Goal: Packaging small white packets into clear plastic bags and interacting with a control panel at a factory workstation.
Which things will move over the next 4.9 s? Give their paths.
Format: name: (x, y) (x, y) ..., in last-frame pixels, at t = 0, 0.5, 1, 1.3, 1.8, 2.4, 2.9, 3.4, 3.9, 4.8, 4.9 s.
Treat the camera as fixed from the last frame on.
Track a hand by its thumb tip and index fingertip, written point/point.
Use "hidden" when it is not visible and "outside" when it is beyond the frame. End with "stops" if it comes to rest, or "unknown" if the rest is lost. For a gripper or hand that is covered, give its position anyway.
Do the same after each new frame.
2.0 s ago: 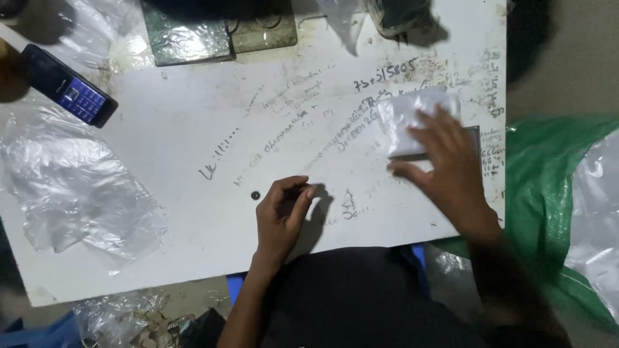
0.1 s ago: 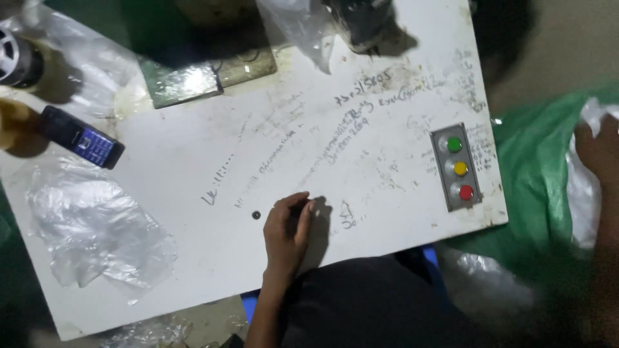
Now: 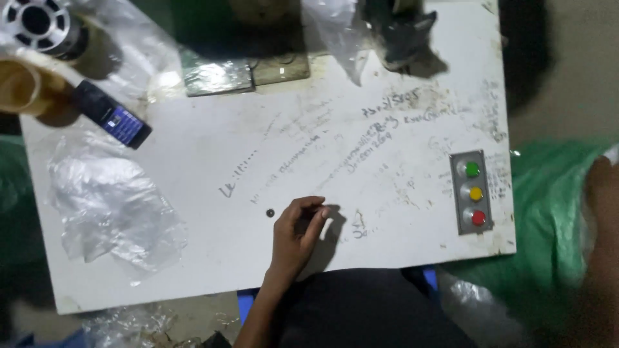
stack of translucent white plastic bags: (337, 29) (337, 29) outside (376, 100) (364, 191) (340, 273) (342, 226) (317, 246) (345, 235) (310, 228) (319, 214)
stack of translucent white plastic bags: hidden outside outside (109, 50) (265, 164) stops
clear plastic bag: hidden hidden hidden hidden hidden hidden hidden hidden hidden (267, 213) (286, 219)
left hand: (324, 212)/(321, 202) (86, 13)/(111, 41) outside (145, 84)/(101, 72) (265, 174)/(195, 146) (333, 281)/(310, 262) (322, 238)/(303, 221) (328, 245)/(326, 224) (171, 266)/(168, 269) (284, 216)/(285, 221) (277, 201)/(298, 208)
right hand: (597, 150)/(591, 165) (362, 41)/(359, 32) outside (390, 118)/(411, 109) (388, 221)/(395, 191) (362, 268)/(343, 276) (370, 243)/(365, 223) (352, 250)/(346, 212) (366, 246)/(358, 244) (326, 236)/(327, 212) (326, 226)/(328, 205)

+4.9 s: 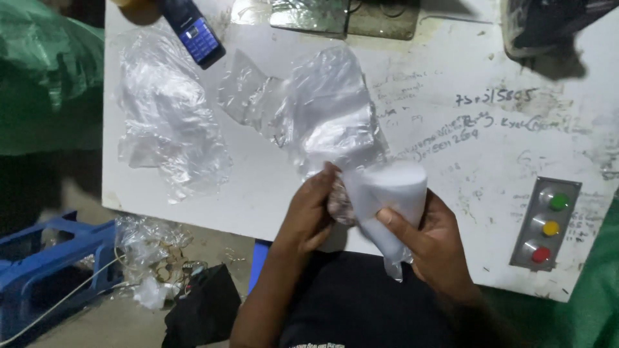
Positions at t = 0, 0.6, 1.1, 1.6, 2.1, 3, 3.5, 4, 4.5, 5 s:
stack of translucent white plastic bags: (389, 203) (422, 241) (454, 196) (449, 185) (438, 203) (409, 219) (411, 203) (403, 219) (407, 217) (427, 154)
clear plastic bag: (339, 193) (384, 186) (435, 188) (449, 185) (438, 203) (409, 219) (411, 203) (403, 219) (407, 217) (427, 154)
left hand: (336, 172)/(353, 186) (417, 199)/(416, 200) (474, 230)/(476, 216) (441, 206)/(446, 189) (430, 197)/(438, 189) (409, 198)/(405, 193) (403, 181)/(403, 182) (398, 197)/(390, 195) (397, 193)/(389, 196) (437, 178)/(430, 188)
right hand: (380, 215)/(385, 193) (410, 217)/(405, 193) (494, 213)/(492, 195) (468, 193)/(472, 178) (425, 230)/(475, 187) (426, 211)/(431, 193) (409, 234)/(414, 211) (415, 210)/(417, 198) (416, 200)/(413, 194) outside

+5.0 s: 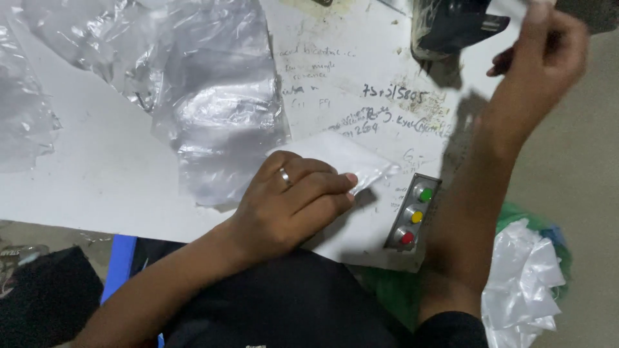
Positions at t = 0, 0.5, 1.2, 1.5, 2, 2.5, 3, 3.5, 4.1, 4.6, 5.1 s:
stack of translucent white plastic bags: (340, 162) (330, 155) (371, 189) (544, 245) hidden hidden hidden hidden hidden hidden hidden
stack of translucent white plastic bags: (224, 106) (224, 106) (224, 106) (224, 106) (224, 106) (279, 150) (263, 251) (282, 214) (316, 176) (326, 182) (326, 187)
clear plastic bag: (340, 162) (330, 155) (371, 189) (544, 245) hidden hidden hidden hidden hidden hidden hidden
left hand: (348, 192)/(339, 201) (347, 186)/(342, 194) (361, 207)/(349, 204) (318, 200)/(317, 196) (222, 108)/(97, 41) (257, 192)/(232, 167) (254, 252)/(226, 257) (261, 222)/(228, 182) (36, 132)/(3, 135) (27, 119)/outside (71, 124)/(68, 131)
right hand: (523, 21)/(518, 27) (474, 58)/(463, 82) (370, 191)/(381, 168) (519, 238)/(529, 247) (335, 176)/(351, 147) (270, 210)/(309, 140) (287, 255)/(271, 249) (298, 221)/(298, 209) (289, 194)/(295, 174) (305, 195)/(317, 171) (300, 202)/(315, 180)

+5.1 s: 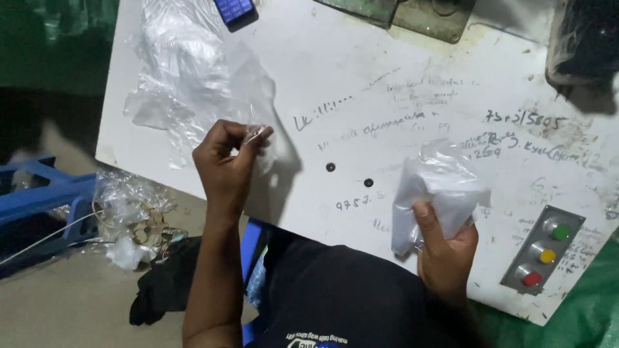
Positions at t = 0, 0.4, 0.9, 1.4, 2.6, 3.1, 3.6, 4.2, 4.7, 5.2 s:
stack of translucent white plastic bags: (440, 195) (400, 192) (415, 197) (409, 198) (404, 157) (386, 214) (378, 222) (382, 193) (365, 179) (378, 167)
clear plastic bag: (242, 97) (374, 157) (407, 167) (408, 162) (414, 147) (391, 214) (382, 221) (391, 195) (372, 182) (386, 168)
left hand: (263, 130)/(260, 134) (349, 154)/(355, 165) (377, 165)/(376, 180) (417, 194)/(411, 189) (392, 152)/(400, 143) (383, 195)/(387, 188) (372, 202)/(367, 198) (372, 204)/(362, 196) (376, 216)/(376, 217) (397, 205)/(397, 205)
right hand: (416, 204)/(429, 187) (392, 205)/(405, 186) (409, 204)/(419, 188) (402, 196)/(421, 167) (419, 162)/(419, 145) (391, 213)/(410, 177) (390, 208)/(392, 202) (524, 136)/(536, 128) outside (413, 197)/(404, 211)

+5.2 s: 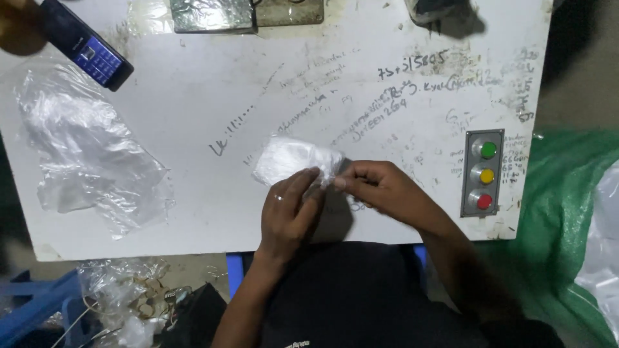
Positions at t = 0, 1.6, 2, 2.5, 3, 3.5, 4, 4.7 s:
left hand: (329, 190)/(328, 191) (332, 165)/(327, 158) (150, 14)/outside outside outside outside outside outside
right hand: (337, 178)/(338, 193) (585, 158)/(587, 142) (322, 154)/(317, 138) (305, 146)/(300, 137) (317, 141)/(309, 135) (346, 146)/(330, 137) (341, 137)/(327, 132) outside

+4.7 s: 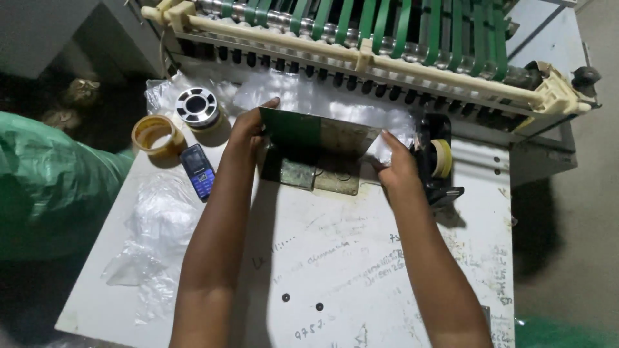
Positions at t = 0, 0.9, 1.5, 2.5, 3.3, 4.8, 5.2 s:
stack of translucent white plastic bags: (387, 130) (423, 262) outside (361, 313) (354, 321) (391, 319) (407, 306)
stack of translucent white plastic bags: (269, 94) (310, 252) stops
clear plastic bag: hidden hidden hidden (154, 284) (181, 263) (379, 310) (412, 300)
left hand: (285, 100)/(271, 114) (302, 235)/(289, 221) outside outside (218, 278)/(216, 281) (378, 334)/(369, 334) (390, 325)/(396, 305)
right hand: (387, 129)/(388, 132) (434, 278)/(449, 249) outside/(369, 337) (355, 324)/(360, 305) (348, 329)/(356, 312) (430, 324)/(414, 316) (395, 325)/(404, 317)

